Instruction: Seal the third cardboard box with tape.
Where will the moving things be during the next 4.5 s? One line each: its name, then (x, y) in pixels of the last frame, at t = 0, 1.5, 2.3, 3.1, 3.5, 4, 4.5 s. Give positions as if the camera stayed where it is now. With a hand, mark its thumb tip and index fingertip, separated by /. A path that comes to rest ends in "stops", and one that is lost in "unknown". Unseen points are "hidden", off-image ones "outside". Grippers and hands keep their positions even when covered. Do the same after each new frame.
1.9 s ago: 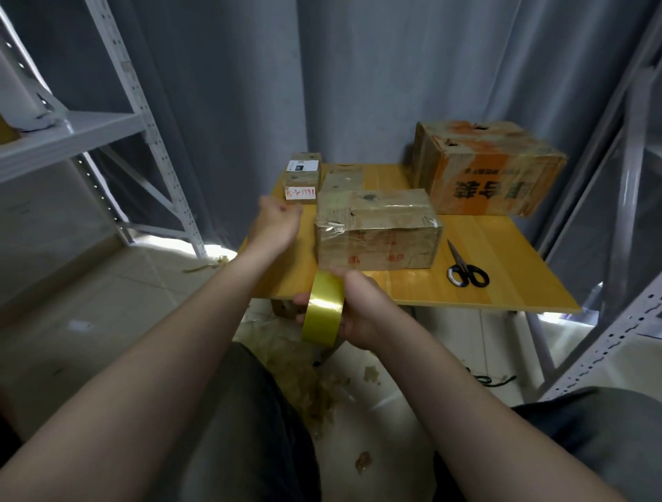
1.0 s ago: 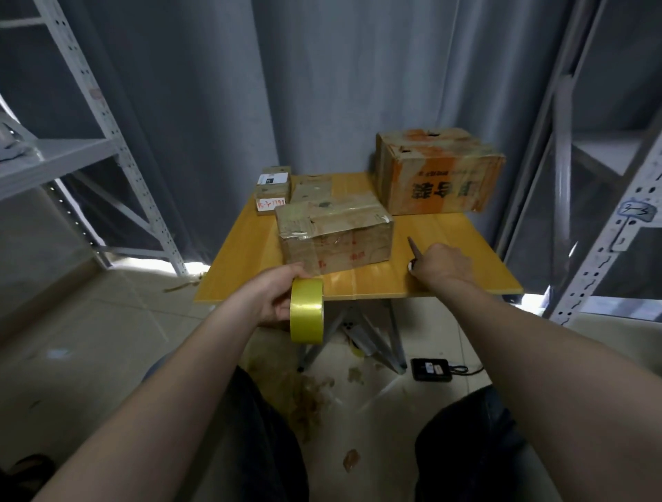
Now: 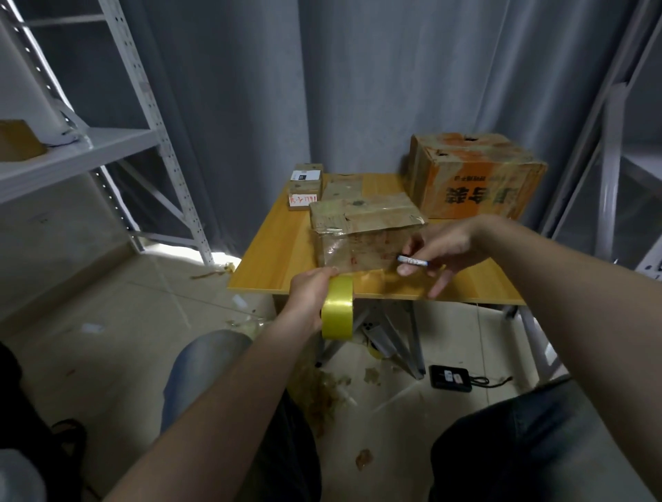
yellow tape roll: (337, 307) (344, 331) (382, 339) (381, 344) (377, 338) (367, 330) (361, 320)
black-handled scissors: (409, 260) (392, 273) (426, 213) (465, 266) stops
left hand: (340, 271)/(336, 274) (352, 295)/(347, 300) (399, 307)/(394, 308) (404, 316)/(401, 321) (398, 310)/(394, 311) (386, 303)/(381, 303) (375, 291)/(376, 290)
right hand: (403, 280)/(401, 266) (392, 290)/(398, 288) (419, 229)/(418, 228) (302, 212)/(317, 201) (294, 234)/(311, 210) (309, 261)/(318, 223) (307, 214)/(313, 210)

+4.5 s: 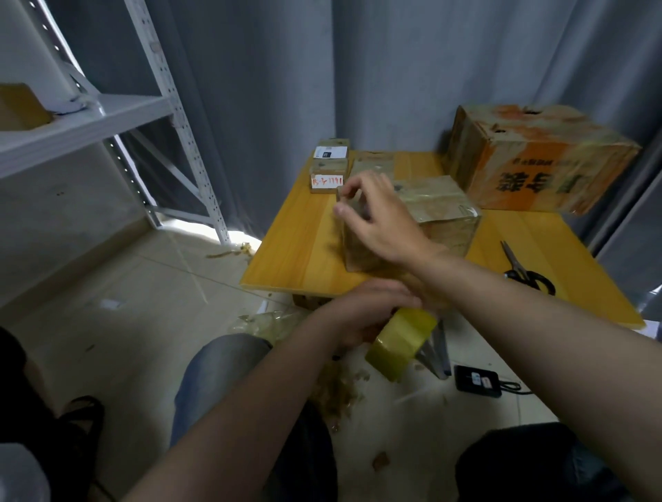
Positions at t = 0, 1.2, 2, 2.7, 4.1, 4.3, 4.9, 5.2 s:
yellow tape roll: (400, 343) (415, 247) (504, 183) (499, 201) stops
medium taped brown cardboard box: (411, 221) (411, 221) (406, 227) (390, 135) (412, 145) (402, 139) (381, 151) (388, 147)
left hand: (416, 301)/(418, 303) (387, 202)/(391, 199) (417, 240)/(419, 178) (409, 135)/(365, 124) (402, 148)/(376, 139) (390, 144)/(375, 147) (395, 142)/(354, 146) (401, 146)/(366, 141)
right hand: (336, 204)/(343, 198) (404, 204)/(409, 202) (486, 202)/(504, 161) (435, 113)/(442, 126) (453, 139)/(450, 146) (443, 139)/(408, 164) (403, 136)/(432, 149) (409, 140)/(440, 147)

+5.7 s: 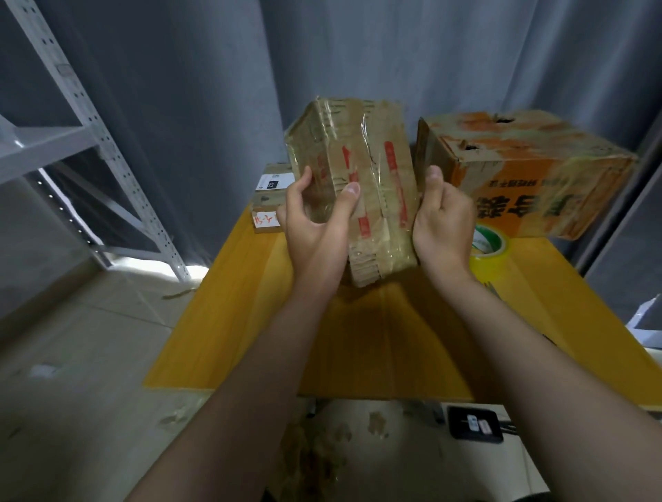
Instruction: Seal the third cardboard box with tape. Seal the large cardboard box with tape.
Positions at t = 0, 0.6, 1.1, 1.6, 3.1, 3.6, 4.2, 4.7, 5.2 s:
medium taped brown cardboard box: (356, 189) (370, 182) (337, 188) (355, 187) (352, 182) (373, 191) (317, 166) (398, 163) (386, 183)
left hand: (358, 185)/(315, 166) (345, 182)/(319, 182) (363, 190)/(301, 179) (384, 201)/(322, 177) (354, 190)/(321, 193) (365, 195)/(337, 194) (302, 168)/(288, 186) (309, 186)/(305, 192) (308, 194)/(305, 201)
right hand: (434, 170)/(419, 217) (421, 166)/(393, 181) (385, 163)/(400, 149) (421, 167)/(405, 198) (368, 172)/(413, 164) (444, 169)/(430, 201) (351, 202)/(349, 213) (399, 173)/(400, 199) (382, 205)/(392, 208)

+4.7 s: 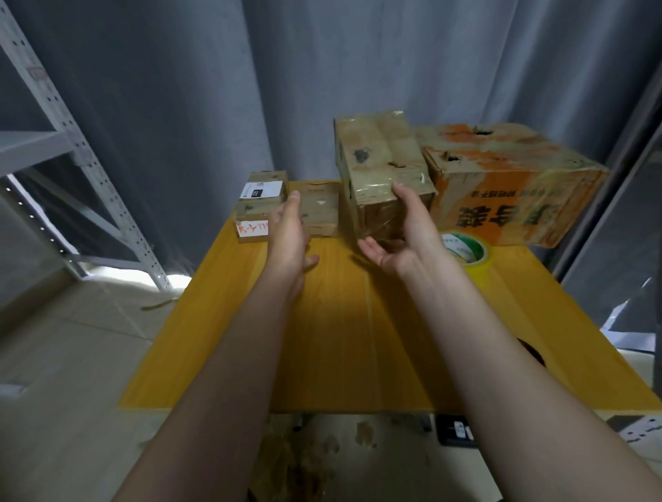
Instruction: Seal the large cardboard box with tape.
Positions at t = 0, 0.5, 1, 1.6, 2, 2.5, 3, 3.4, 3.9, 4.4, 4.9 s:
medium taped brown cardboard box: (383, 174) (372, 193) (370, 164) stops
large orange-printed cardboard box: (507, 185) (507, 185) (507, 185) (494, 182) (543, 113) (416, 104) (326, 294) (326, 298) (322, 298) (332, 296) (332, 296)
left hand: (294, 195)/(290, 202) (293, 204)/(290, 210) (400, 180)/(400, 179) (473, 149)/(435, 151) (485, 84)/(452, 97) (247, 54)/(279, 53) (192, 271)/(214, 259) (209, 272)/(227, 242) (220, 275)/(234, 271) (254, 258)/(203, 300) (263, 217)/(269, 232)
right hand: (384, 183)/(385, 208) (368, 214)/(377, 217) (492, 176)/(482, 159) (599, 152)/(580, 171) outside/(651, 113) (588, 56)/(585, 84) (445, 256)/(444, 267) (373, 246)/(377, 210) (347, 253)/(360, 256) (349, 255)/(364, 250) (339, 206)/(339, 186)

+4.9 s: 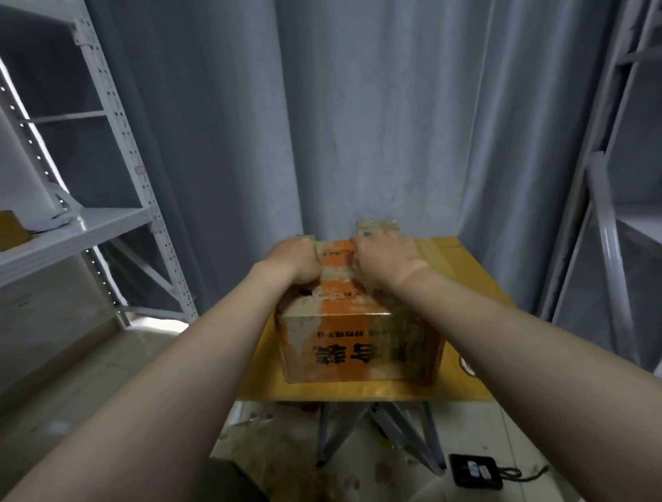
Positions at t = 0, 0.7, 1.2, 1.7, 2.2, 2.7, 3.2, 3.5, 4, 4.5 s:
yellow tape roll: (448, 296) (448, 296) (448, 296) (448, 296) (448, 296) (448, 296) (439, 299) (437, 259) (358, 219) (369, 250)
large orange-printed cardboard box: (357, 314) (357, 314) (361, 309) (340, 324) (343, 325) (331, 318) stops
left hand: (312, 265)/(314, 275) (323, 266)/(316, 261) (314, 270)/(317, 279) (438, 316)/(396, 314) (295, 344)/(331, 311) (360, 293)/(373, 290) (371, 282)/(366, 293) (371, 284)/(366, 289) (372, 252)/(363, 232) (369, 267)/(367, 257)
right hand: (360, 257)/(360, 245) (352, 256)/(368, 255) (390, 237)/(390, 223) (378, 264)/(397, 279) (372, 279)/(405, 265) (453, 296)/(448, 296) (456, 309)/(446, 303) (446, 256)/(439, 261) (365, 212)/(364, 225) (367, 198)/(370, 207)

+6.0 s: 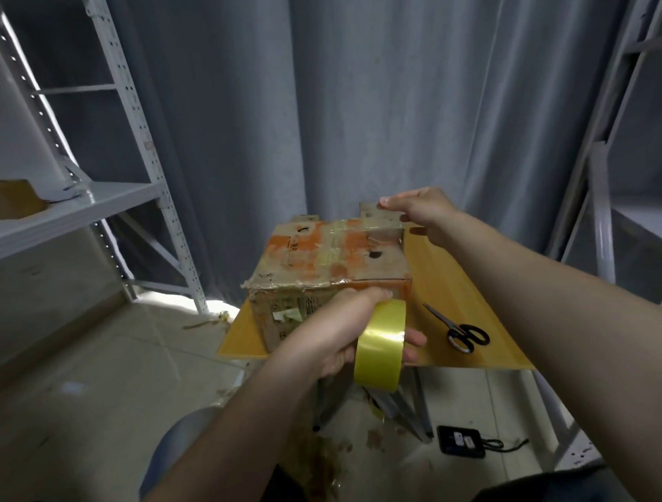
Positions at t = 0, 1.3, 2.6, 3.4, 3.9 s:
yellow tape roll: (381, 345) (384, 332) (387, 360) (390, 382) (380, 375)
left hand: (389, 292)/(399, 315) (394, 286)/(397, 302) (383, 307)/(391, 326) (383, 320)/(386, 339) (389, 332)/(388, 335)
right hand: (376, 199)/(382, 203) (373, 224)/(391, 197) (343, 248)/(366, 230) (344, 247)/(368, 230) (458, 315)/(469, 324)

